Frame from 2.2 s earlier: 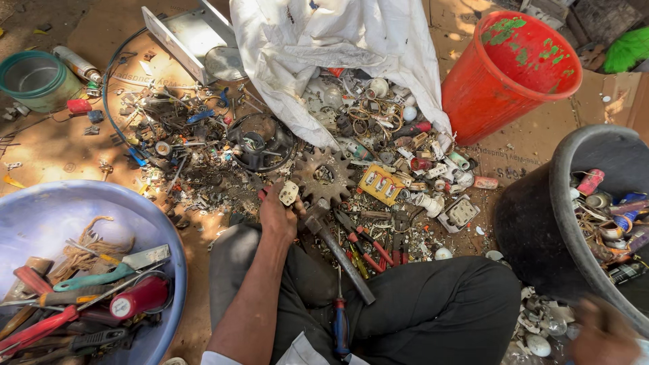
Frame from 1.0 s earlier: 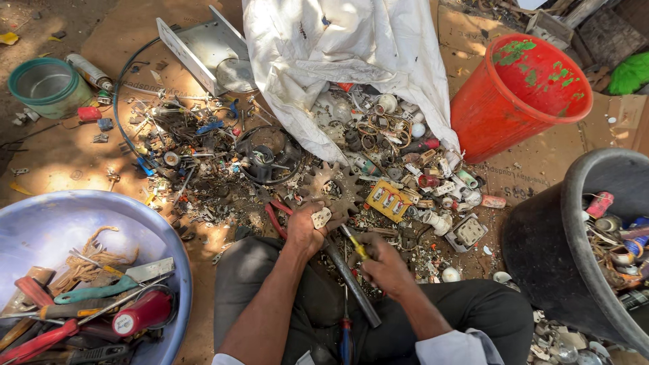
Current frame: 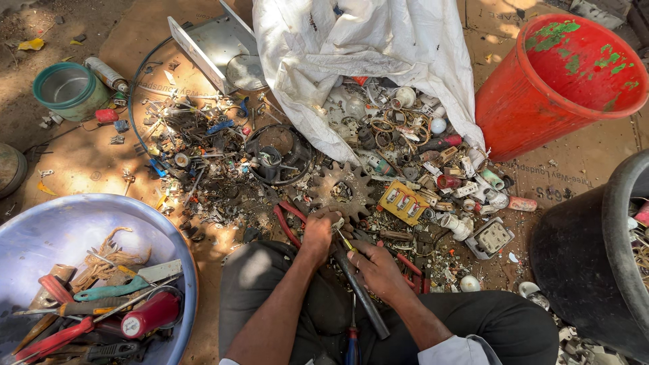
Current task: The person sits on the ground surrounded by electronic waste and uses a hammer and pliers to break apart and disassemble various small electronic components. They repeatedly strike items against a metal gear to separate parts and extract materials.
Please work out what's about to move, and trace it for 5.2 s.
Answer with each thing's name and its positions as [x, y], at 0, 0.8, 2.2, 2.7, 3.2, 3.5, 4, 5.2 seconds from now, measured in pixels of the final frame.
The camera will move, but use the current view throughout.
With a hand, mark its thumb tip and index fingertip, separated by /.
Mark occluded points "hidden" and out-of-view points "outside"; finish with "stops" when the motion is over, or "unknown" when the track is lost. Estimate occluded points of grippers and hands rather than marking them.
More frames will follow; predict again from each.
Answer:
yellow-handled screwdriver: [348, 243] [359, 242] [360, 239] [365, 245] [368, 238] [368, 237] [366, 236] [343, 249]
small white plug socket: [336, 224] [340, 225] [340, 225] [350, 237] [353, 239] [353, 240] [352, 239] [333, 230]
left hand: [338, 215]/[345, 213] [340, 214]/[349, 218] [339, 210]/[349, 216] [350, 217]/[358, 225] [353, 220]/[360, 225] [353, 222]/[358, 221] [353, 222]/[358, 218] [332, 215]/[339, 214]
right hand: [350, 254]/[343, 246] [360, 249]/[365, 233] [361, 249]/[369, 232] [355, 242]/[360, 234] [359, 243]/[362, 239] [358, 243]/[359, 239] [358, 243]/[359, 238] [347, 258]/[344, 245]

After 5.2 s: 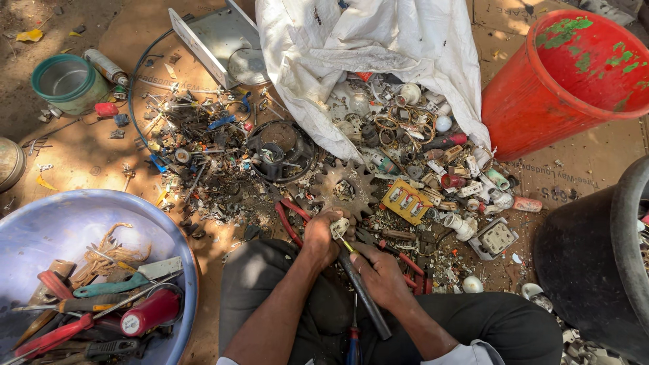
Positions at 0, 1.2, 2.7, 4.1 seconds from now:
yellow-handled screwdriver: [349, 247] [367, 249] [363, 245] [369, 246]
left hand: [337, 213]/[345, 213] [350, 221]/[356, 225] [354, 220]/[362, 228] [349, 220]/[355, 224]
right hand: [353, 256]/[350, 244] [371, 256]/[371, 235] [370, 250]/[371, 258] [368, 253]/[379, 243]

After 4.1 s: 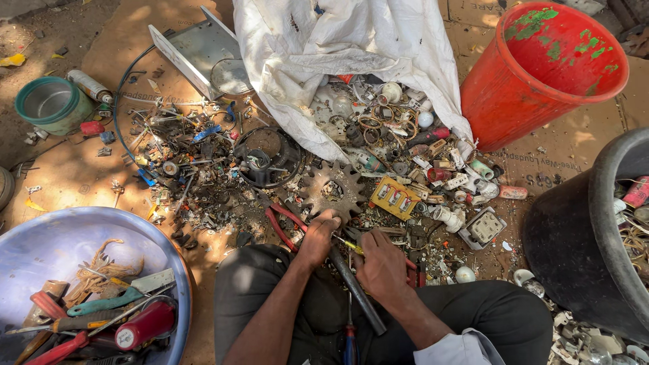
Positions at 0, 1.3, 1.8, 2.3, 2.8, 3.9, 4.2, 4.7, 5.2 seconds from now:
yellow-handled screwdriver: [354, 247] [357, 247] [355, 246] [357, 245] [354, 244] [341, 251] stops
left hand: [336, 223]/[342, 226] [336, 219]/[344, 223] [338, 219]/[345, 224] [337, 219]/[344, 223] [335, 219]/[343, 221] [322, 214]/[333, 212] [323, 214]/[333, 213] [329, 217]/[338, 218] [337, 224]/[346, 224]
right hand: [354, 254]/[364, 244] [355, 250]/[365, 234] [356, 251]/[362, 237] [358, 252]/[364, 237] [359, 255]/[363, 234] [344, 257]/[343, 248] [344, 258]/[344, 244] [345, 259]/[343, 243] [349, 257]/[349, 259]

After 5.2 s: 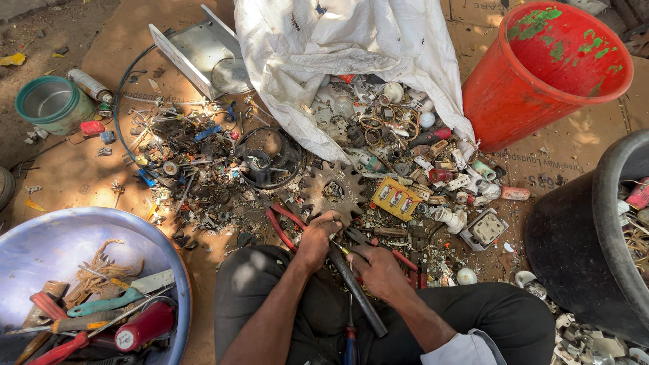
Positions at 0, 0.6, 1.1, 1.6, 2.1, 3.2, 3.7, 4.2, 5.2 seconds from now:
left hand: [338, 224]/[347, 224] [337, 221]/[344, 222] [335, 222]/[344, 224] [329, 219]/[338, 219] [326, 215]/[335, 216] [335, 223]/[342, 223] stops
right hand: [349, 258]/[350, 260] [354, 256]/[362, 253] [353, 254]/[360, 243] [350, 255]/[358, 253] [347, 259]/[355, 253] [349, 259]/[358, 254] [351, 259]/[361, 247] [348, 257]/[359, 245] [351, 254]/[358, 243]

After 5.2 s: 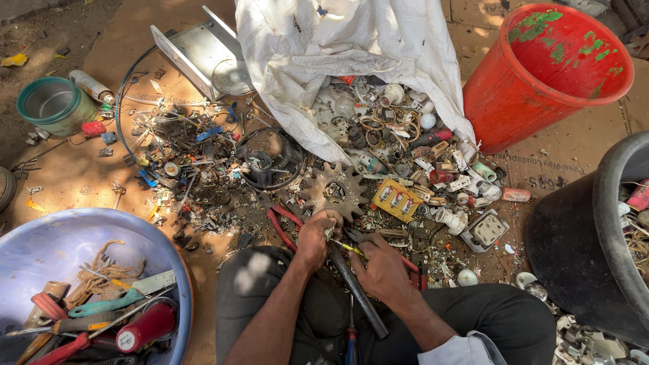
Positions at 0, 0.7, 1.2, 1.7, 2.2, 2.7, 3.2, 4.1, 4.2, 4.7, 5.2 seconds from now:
yellow-handled screwdriver: [353, 249] [352, 245] [352, 245] [356, 246] [350, 258] [337, 256] [366, 246] [369, 265] [369, 267] [372, 267] [362, 271]
small white plug socket: [329, 232] [328, 232] [328, 231] [336, 232] [342, 245] [328, 242] [348, 234] [352, 252] [352, 255] stops
white plastic socket cover: hidden hidden hidden hidden hidden hidden [334, 242] [316, 247] [311, 245] [308, 241] [278, 234]
left hand: [332, 221]/[339, 221] [332, 221]/[340, 222] [331, 220]/[339, 220] [337, 220]/[347, 218] [342, 227]/[354, 223] [328, 222]/[338, 222] [331, 225]/[337, 226] [316, 239]/[321, 235] [308, 236]/[314, 231] [285, 225]/[318, 228] [346, 250]/[353, 252]
right hand: [351, 254]/[358, 243] [356, 257]/[360, 236] [356, 254]/[360, 236] [340, 252]/[353, 224] [337, 256]/[349, 227] [332, 259]/[338, 228] [361, 240]/[353, 228] [364, 252]/[357, 246] stops

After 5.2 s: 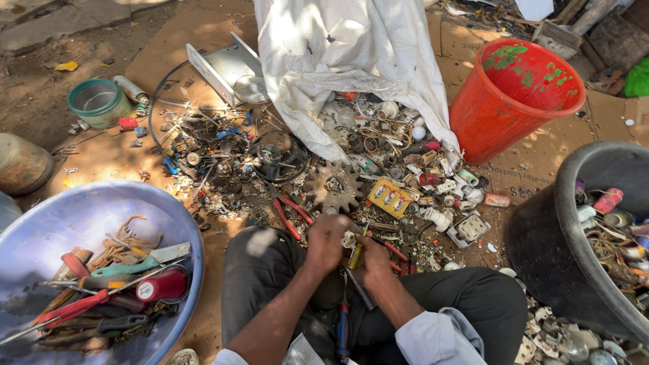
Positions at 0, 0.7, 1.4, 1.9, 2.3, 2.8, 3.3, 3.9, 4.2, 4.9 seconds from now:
yellow-handled screwdriver: [357, 250] [356, 246] [357, 250] [346, 233] [345, 232] [350, 237] stops
small white plug socket: [349, 239] [343, 234] [322, 222] [328, 222] [330, 223] [333, 227] hidden hidden hidden hidden
white plastic socket cover: [283, 216] [243, 202] [215, 167] stops
left hand: [343, 220]/[350, 224] [297, 197]/[287, 186] [320, 209]/[331, 214] [331, 210]/[335, 218] [331, 211]/[336, 217] [333, 214]/[337, 222] [333, 210]/[338, 227] [334, 211]/[338, 231] [337, 213]/[340, 230] [334, 212]/[333, 234]
right hand: [360, 234]/[353, 233] [355, 230]/[349, 229] [355, 236]/[346, 238] [351, 237]/[341, 238] [351, 235]/[339, 238] [352, 235]/[343, 239] [353, 242]/[345, 243] [356, 240]/[352, 248] [354, 245]/[348, 248] [352, 250]/[352, 235]

